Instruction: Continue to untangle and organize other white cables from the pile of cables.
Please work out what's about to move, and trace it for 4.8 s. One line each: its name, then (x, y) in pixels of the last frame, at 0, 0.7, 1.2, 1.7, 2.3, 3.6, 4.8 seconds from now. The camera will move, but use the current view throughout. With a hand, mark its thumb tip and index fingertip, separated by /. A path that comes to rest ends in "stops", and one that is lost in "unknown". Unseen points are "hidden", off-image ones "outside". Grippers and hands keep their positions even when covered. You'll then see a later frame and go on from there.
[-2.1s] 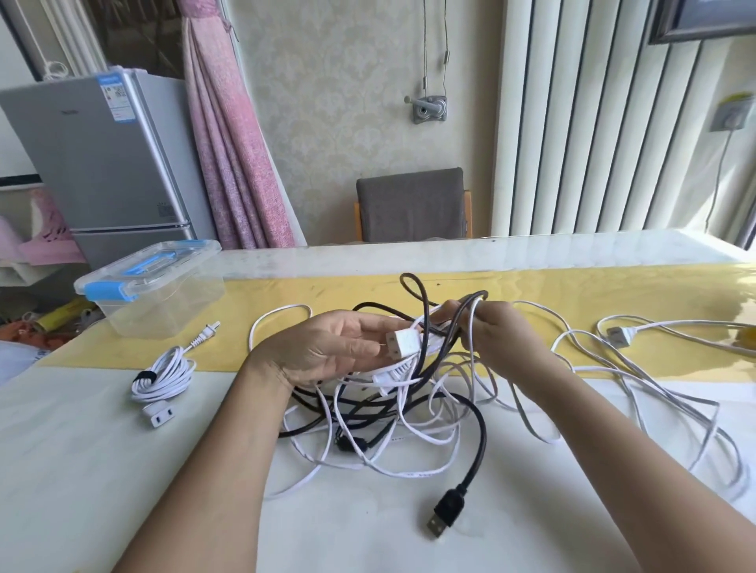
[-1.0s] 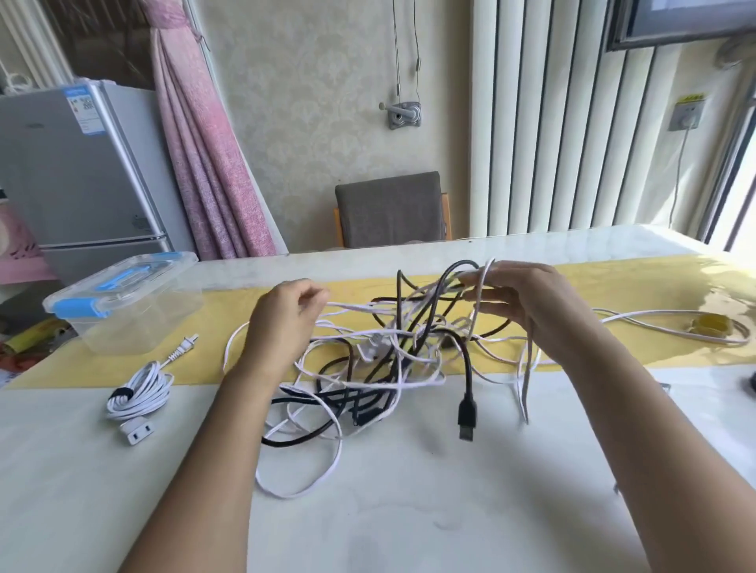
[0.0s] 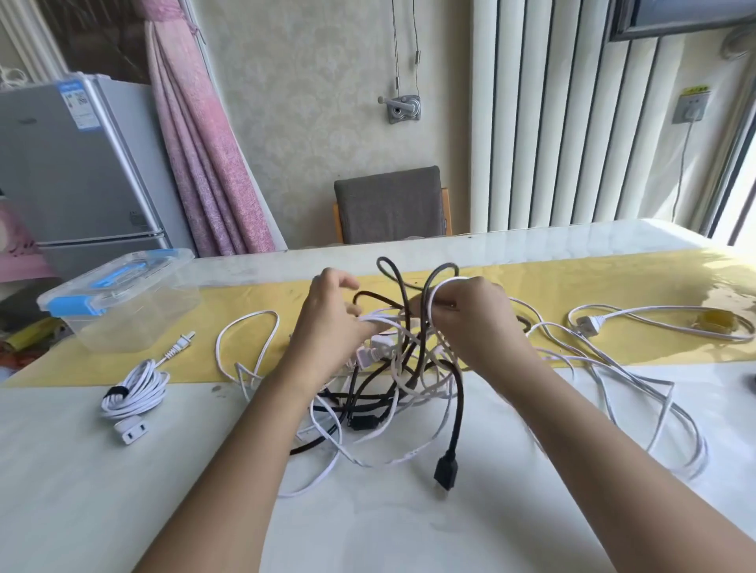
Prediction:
tangled bunch of white and black cables: (384, 369) (377, 368) (381, 373) (381, 370) (379, 362) (361, 309) (379, 343)
left hand: (384, 316)/(369, 283) (371, 348)/(391, 327) (386, 355)/(391, 325) (415, 325)/(404, 329) (379, 311)/(362, 311) (307, 300)/(336, 283) (368, 333)/(361, 310)
right hand: (425, 302)/(431, 314) (446, 285)/(429, 291) (411, 298)/(404, 318) (399, 295)/(387, 316) (419, 285)/(408, 308) (540, 232)/(532, 245) (417, 330)/(418, 348)

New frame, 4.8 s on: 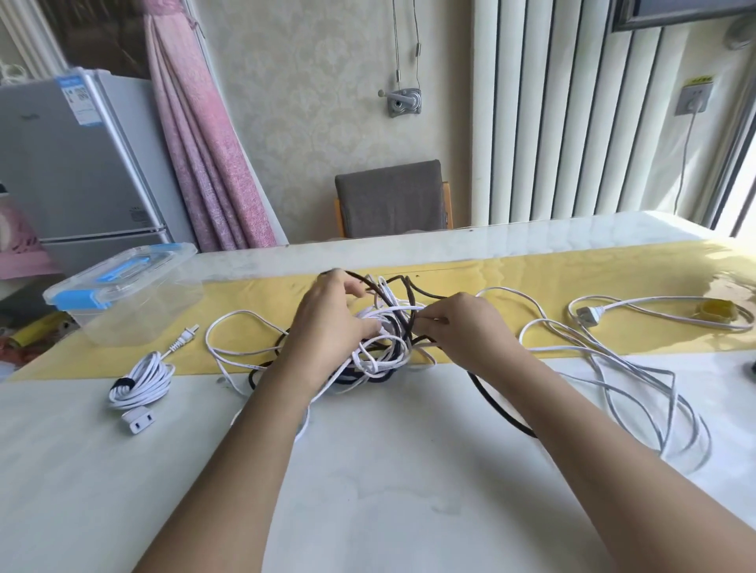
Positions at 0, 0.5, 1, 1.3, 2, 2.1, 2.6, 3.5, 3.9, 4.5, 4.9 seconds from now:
tangled bunch of white and black cables: (380, 334) (367, 328) (383, 307) (362, 334) (374, 304) (362, 273) (410, 326) (367, 331) (405, 344) (394, 305) (418, 319)
left hand: (370, 325)/(363, 302) (427, 371)/(411, 355) (349, 284)/(353, 241) (309, 272)/(296, 268) (318, 284)/(312, 234) (276, 276)/(266, 205) (400, 330)/(420, 287) (375, 287)/(356, 317) (440, 346)/(397, 352) (377, 284)/(350, 259) (407, 289)/(419, 236)
right hand: (418, 321)/(420, 339) (456, 327)/(413, 332) (413, 314)/(413, 320) (431, 286)/(393, 289) (493, 232)/(502, 238) (496, 232)/(497, 238) (462, 371)/(489, 376) (394, 316)/(402, 328) (448, 311)/(448, 300) (422, 281)/(414, 282) (416, 278)/(437, 319)

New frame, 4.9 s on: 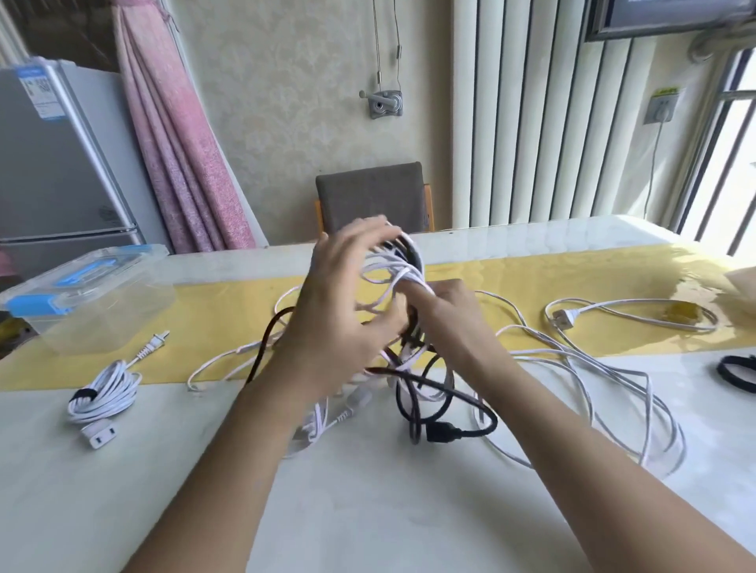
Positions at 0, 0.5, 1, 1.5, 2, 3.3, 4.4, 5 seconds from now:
tangled bunch of white and black cables: (396, 325) (371, 348) (368, 337) (303, 287) (370, 332) (382, 358) (377, 346) (362, 329)
left hand: (384, 294)/(396, 240) (338, 320)/(359, 333) (338, 267)/(357, 300) (210, 248)/(240, 236) (347, 315)/(354, 292) (386, 316)/(408, 312) (373, 286)/(377, 296) (320, 243)/(322, 237)
right hand: (394, 283)/(415, 325) (379, 343)/(411, 324) (384, 298)/(397, 282) (427, 237)/(437, 254) (414, 315)/(416, 321) (411, 327)/(417, 351) (400, 303)/(395, 306) (389, 273)/(387, 291)

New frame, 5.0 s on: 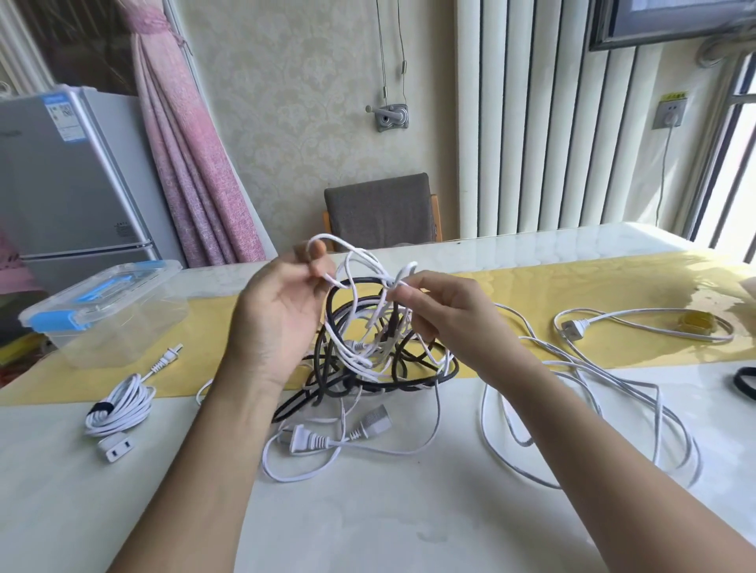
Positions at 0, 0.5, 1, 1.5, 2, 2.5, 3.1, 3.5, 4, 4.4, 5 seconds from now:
tangled bunch of white and black cables: (369, 343) (372, 347) (381, 327) (381, 350) (388, 364) (367, 356) (363, 325) (360, 326) (383, 336) (389, 334) (367, 329)
left hand: (326, 261)/(328, 254) (283, 220)/(270, 187) (239, 153)/(231, 167) (286, 196)/(303, 181) (384, 321)/(364, 350) (465, 368)/(472, 350) (391, 318)/(343, 281) (361, 312)/(320, 249) (391, 326)/(380, 305) (418, 385)/(377, 271) (315, 343)/(328, 299)
right hand: (395, 287)/(392, 305) (411, 298)/(406, 319) (465, 270)/(457, 289) (452, 298)/(434, 302) (453, 276)/(445, 291) (519, 221)/(509, 235) (662, 228)/(646, 229) (587, 293)/(580, 267) (430, 319)/(418, 308) (471, 267)/(471, 278) (592, 300)/(593, 303)

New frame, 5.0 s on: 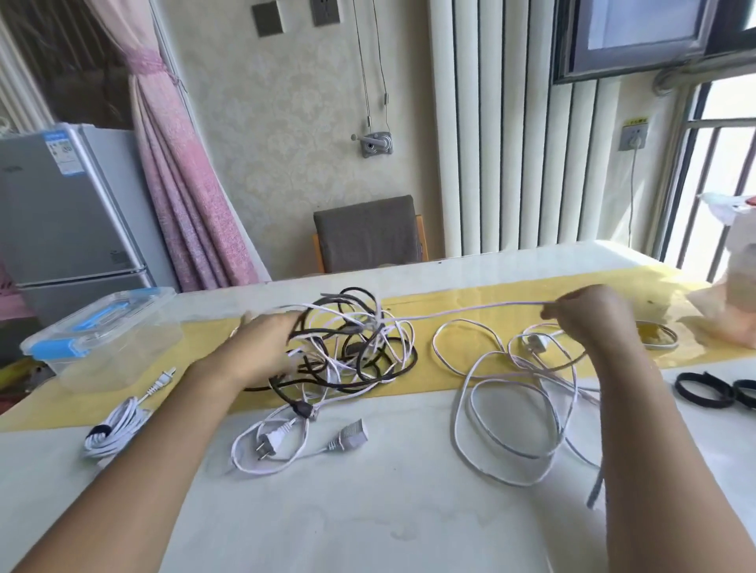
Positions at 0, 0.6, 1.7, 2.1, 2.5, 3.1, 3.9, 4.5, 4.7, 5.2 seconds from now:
tangled bunch of white and black cables: (348, 348) (348, 353) (371, 399) (387, 398) (361, 306) (372, 371) (347, 309) (349, 354) (358, 358) (339, 365)
left hand: (301, 363)/(313, 322) (301, 347)/(323, 307) (351, 353)/(308, 388) (439, 397)/(426, 398) (360, 268)/(362, 268) (360, 410)/(362, 393) (356, 292)/(312, 287) (331, 364)/(322, 373) (373, 341)/(377, 345) (309, 374)/(303, 383)
right hand: (550, 316)/(551, 319) (405, 320)/(400, 340) (450, 384)/(446, 373) (451, 363)/(471, 377) (460, 280)/(461, 301) (458, 368)/(448, 373) (390, 318)/(438, 329) (402, 361)/(417, 375) (407, 376)/(414, 383) (395, 387)/(365, 385)

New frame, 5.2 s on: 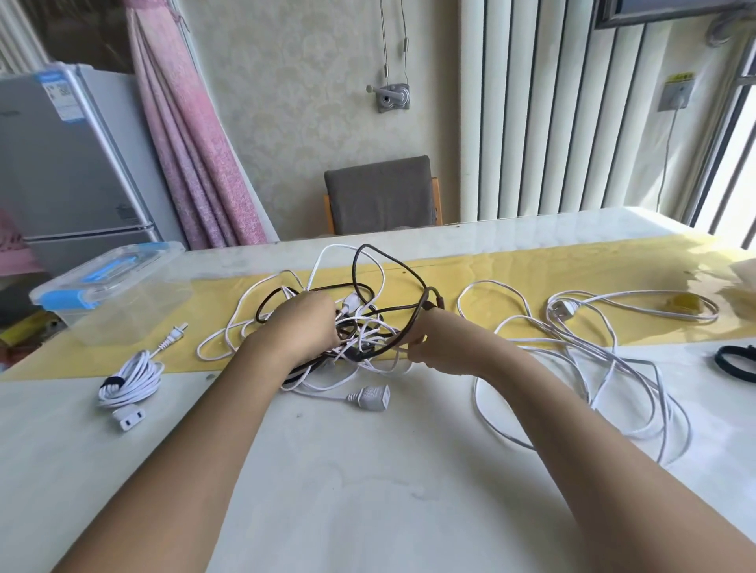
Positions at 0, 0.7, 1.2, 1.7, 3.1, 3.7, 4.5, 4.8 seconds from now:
tangled bunch of white and black cables: (357, 325) (372, 281) (385, 303) (375, 304) (389, 341) (409, 329) (408, 285) (368, 292)
left hand: (325, 334)/(319, 342) (351, 206)/(347, 231) (368, 221)/(380, 222) (374, 198)/(391, 207) (382, 252)/(400, 259) (380, 269)/(395, 270) (388, 174)/(398, 201) (339, 206)/(328, 212)
right hand: (415, 349)/(383, 346) (411, 272)/(411, 285) (473, 252)/(466, 270) (462, 262)/(445, 256) (426, 303)/(437, 314) (436, 282)/(433, 286) (485, 243)/(467, 229) (417, 285)/(420, 273)

